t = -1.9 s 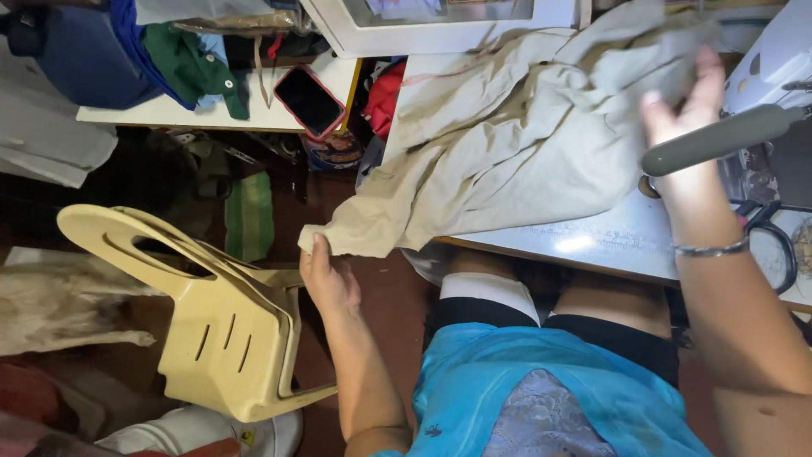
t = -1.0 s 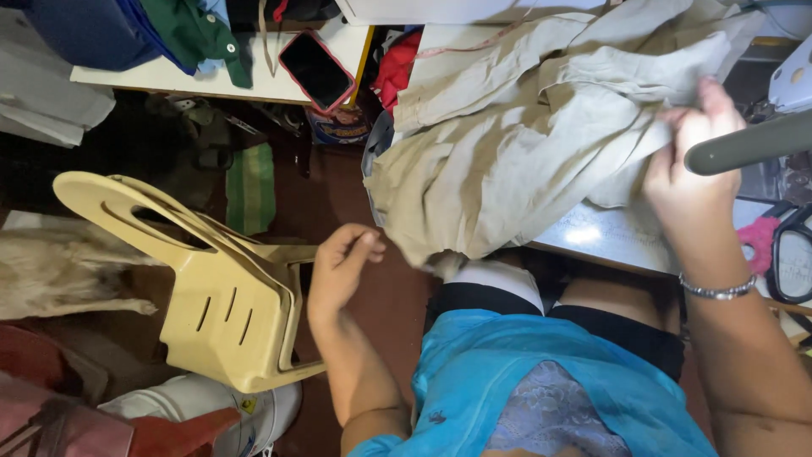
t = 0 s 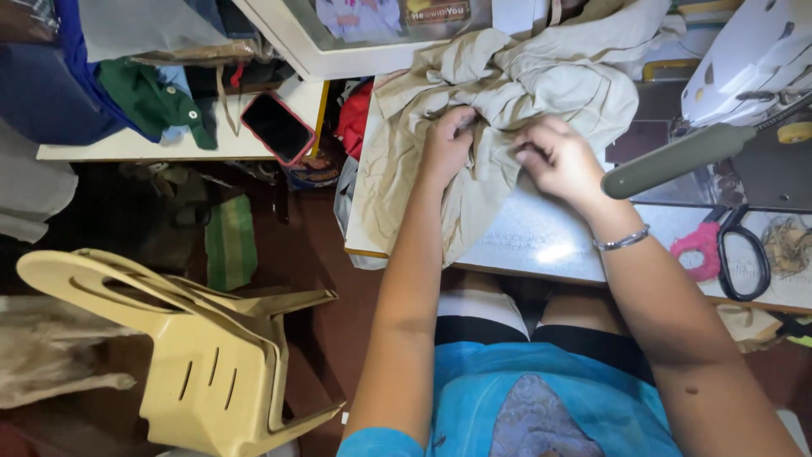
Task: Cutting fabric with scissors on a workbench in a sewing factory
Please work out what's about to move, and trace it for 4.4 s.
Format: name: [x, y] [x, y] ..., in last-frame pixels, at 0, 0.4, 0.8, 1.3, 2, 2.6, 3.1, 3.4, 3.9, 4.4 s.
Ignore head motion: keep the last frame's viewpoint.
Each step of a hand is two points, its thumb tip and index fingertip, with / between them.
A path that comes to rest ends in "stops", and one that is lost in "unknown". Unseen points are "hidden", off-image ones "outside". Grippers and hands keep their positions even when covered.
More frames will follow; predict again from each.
beige fabric garment: [488, 114] [490, 110] [497, 114] [492, 119] [503, 110] [501, 108] [509, 100] [512, 103] [496, 111] [496, 168]
left hand: [472, 130]/[479, 109] [472, 124]/[477, 100] [480, 125]/[485, 99] [484, 115]/[482, 114] [479, 106]/[482, 102] [479, 103]/[482, 95] [486, 102]/[488, 94] [487, 102]/[491, 96] [473, 118]/[479, 112] [410, 185]/[405, 174]
right hand: [514, 154]/[513, 143] [487, 168]/[485, 150] [480, 162]/[480, 155] [495, 148]/[501, 150] [489, 158]/[496, 157] [779, 208]/[774, 207] outside/[800, 221] [802, 221]/[791, 208] [658, 233]/[649, 203] [536, 266]/[532, 261]

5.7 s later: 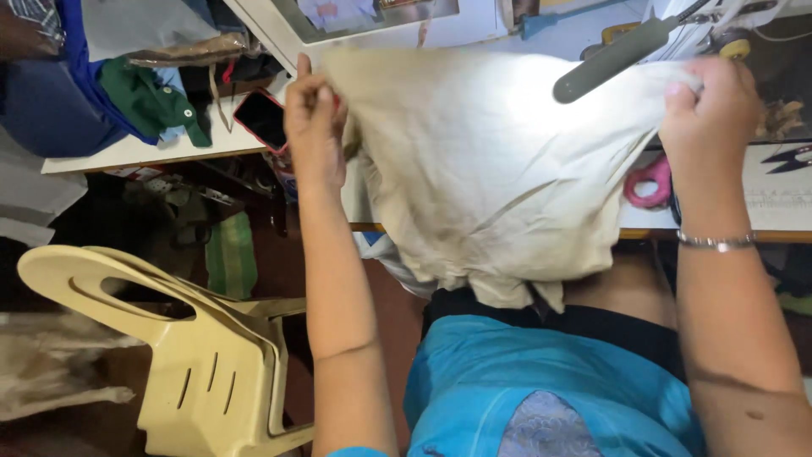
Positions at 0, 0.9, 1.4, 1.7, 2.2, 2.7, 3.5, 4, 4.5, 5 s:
beige fabric garment: [488, 165] [496, 190] [494, 241] [497, 239] [496, 229] [502, 227] [498, 284] [463, 330] [560, 311] [551, 317]
left hand: [326, 94]/[316, 93] [402, 246]/[399, 243] [367, 260]/[386, 255] [443, 276]/[456, 268] [451, 282]/[455, 266] [468, 289]/[465, 266] [424, 407]/[456, 369] [367, 339]/[360, 329] [452, 306]/[455, 287] [431, 325]/[434, 328]
right hand: [678, 96]/[692, 73] [692, 186]/[701, 187] [636, 359]/[628, 349] [527, 333]/[527, 327] [533, 297]/[531, 284] [533, 304]/[527, 291] [523, 349]/[522, 301] [676, 352]/[672, 301] [550, 342]/[561, 282] [679, 288]/[686, 260]

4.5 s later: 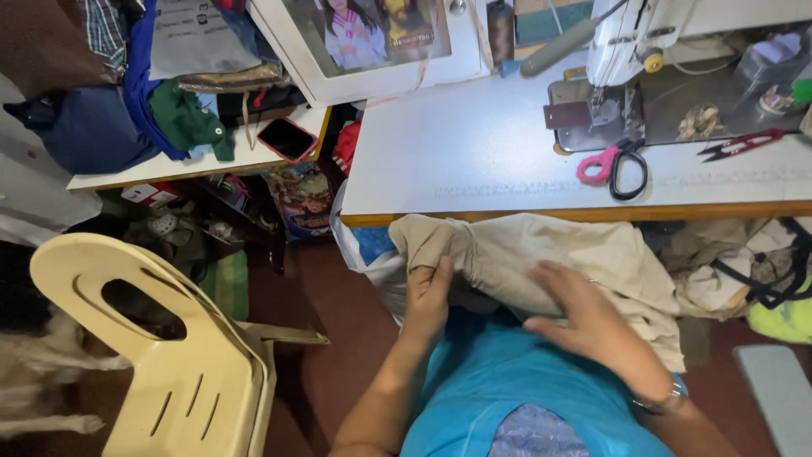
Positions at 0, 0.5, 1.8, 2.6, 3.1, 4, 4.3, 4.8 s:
beige fabric garment: [533, 267] [528, 283] [546, 291] [544, 292] [527, 293] [540, 295] stops
left hand: [442, 265]/[444, 254] [423, 277]/[426, 289] [496, 294]/[496, 279] [492, 290]/[490, 274] [463, 258]/[464, 263] [489, 314]/[486, 289] [487, 310]/[489, 298] [486, 304]/[483, 299]
right hand: [531, 323]/[537, 269] [636, 265]/[638, 240] [542, 289]/[544, 276] [544, 286]/[546, 271] [531, 291]/[530, 275] [544, 287]/[542, 278] stops

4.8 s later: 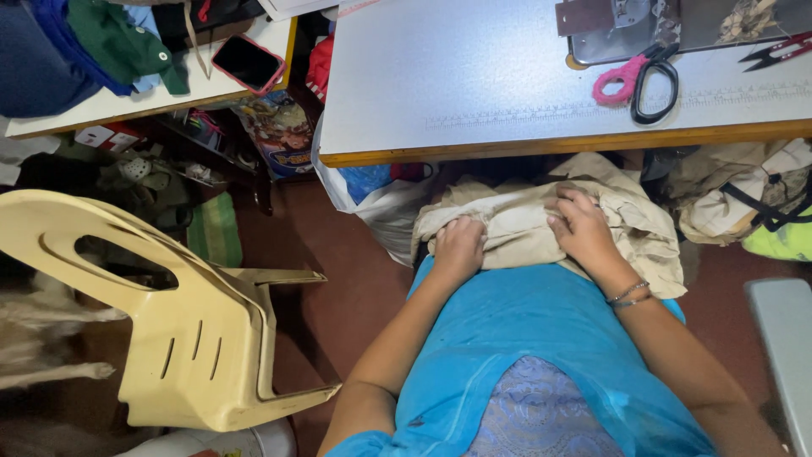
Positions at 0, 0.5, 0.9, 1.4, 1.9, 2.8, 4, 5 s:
beige fabric garment: [546, 228] [538, 226] [449, 234] [412, 40] [466, 53] [480, 64] [477, 41] [481, 49]
left hand: [485, 241]/[481, 236] [437, 227]/[436, 225] [336, 249]/[343, 244] [354, 133]/[355, 125] [419, 178]/[421, 181] [428, 181]/[421, 176] [463, 125]/[455, 120] [468, 130]/[465, 139]
right hand: [547, 220]/[546, 205] [560, 243]/[557, 198] [491, 216]/[480, 195] [455, 14]/outside [530, 124]/[541, 110] [576, 89]/[601, 49] [479, 120]/[483, 110] [472, 134]/[478, 126]

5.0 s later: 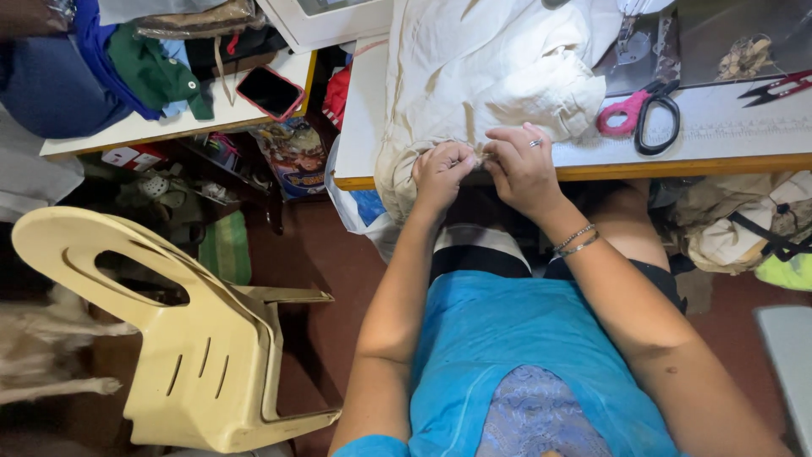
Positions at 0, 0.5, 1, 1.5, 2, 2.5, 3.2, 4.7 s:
beige fabric garment: [488, 83] [489, 84] [487, 86] [488, 94] [492, 98] [477, 96] [482, 96] [492, 106]
large scissors with pink and black handles: [644, 104] [644, 104] [644, 104] [644, 104] [644, 104] [644, 104] [644, 104] [668, 138]
left hand: [476, 157]/[473, 165] [441, 142]/[429, 134] [425, 119]/[422, 124] [487, 177]/[477, 165] [469, 189]/[474, 182] [483, 180]/[469, 183] [485, 181]/[469, 145] [504, 193]/[497, 178]
right hand: [480, 161]/[486, 153] [481, 172]/[487, 170] [492, 169]/[490, 171] [498, 182]/[493, 177] [579, 133]/[609, 116] [558, 113]/[567, 90] [554, 108]/[538, 80] [648, 185]/[665, 174]

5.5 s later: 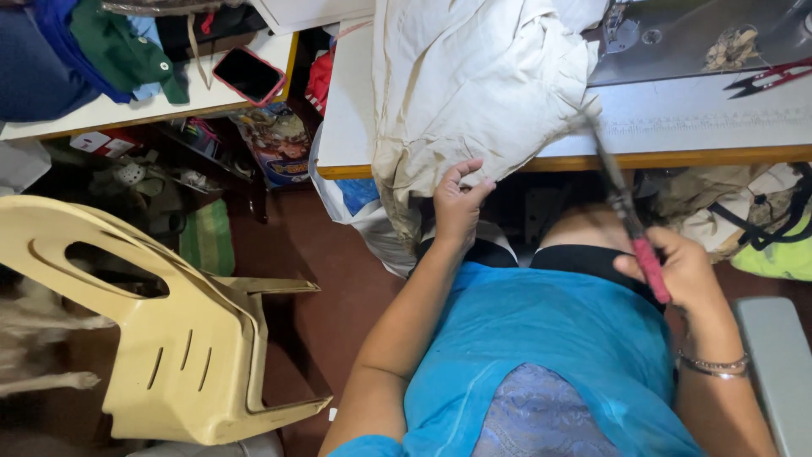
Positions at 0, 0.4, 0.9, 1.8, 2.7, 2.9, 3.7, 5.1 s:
beige fabric garment: [480, 89] [481, 86] [476, 101] [477, 105] [476, 104] [474, 105] [476, 109] [477, 115]
large scissors with pink and black handles: [629, 218] [570, 258] [549, 256] [535, 253] [557, 261] [573, 266] [569, 266] [540, 260]
left hand: [491, 183]/[481, 163] [475, 177]/[469, 159] [477, 184]/[468, 166] [483, 189]/[468, 169] [468, 184]/[458, 166] [466, 185]/[454, 165] [472, 198]/[462, 171] [488, 202]/[461, 170]
right hand: [615, 265]/[640, 262] [579, 297]/[598, 289] [551, 293]/[565, 287] [532, 288]/[551, 286] [560, 300]/[586, 293] [583, 311]/[608, 299] [581, 309]/[605, 299] [541, 299]/[562, 296]

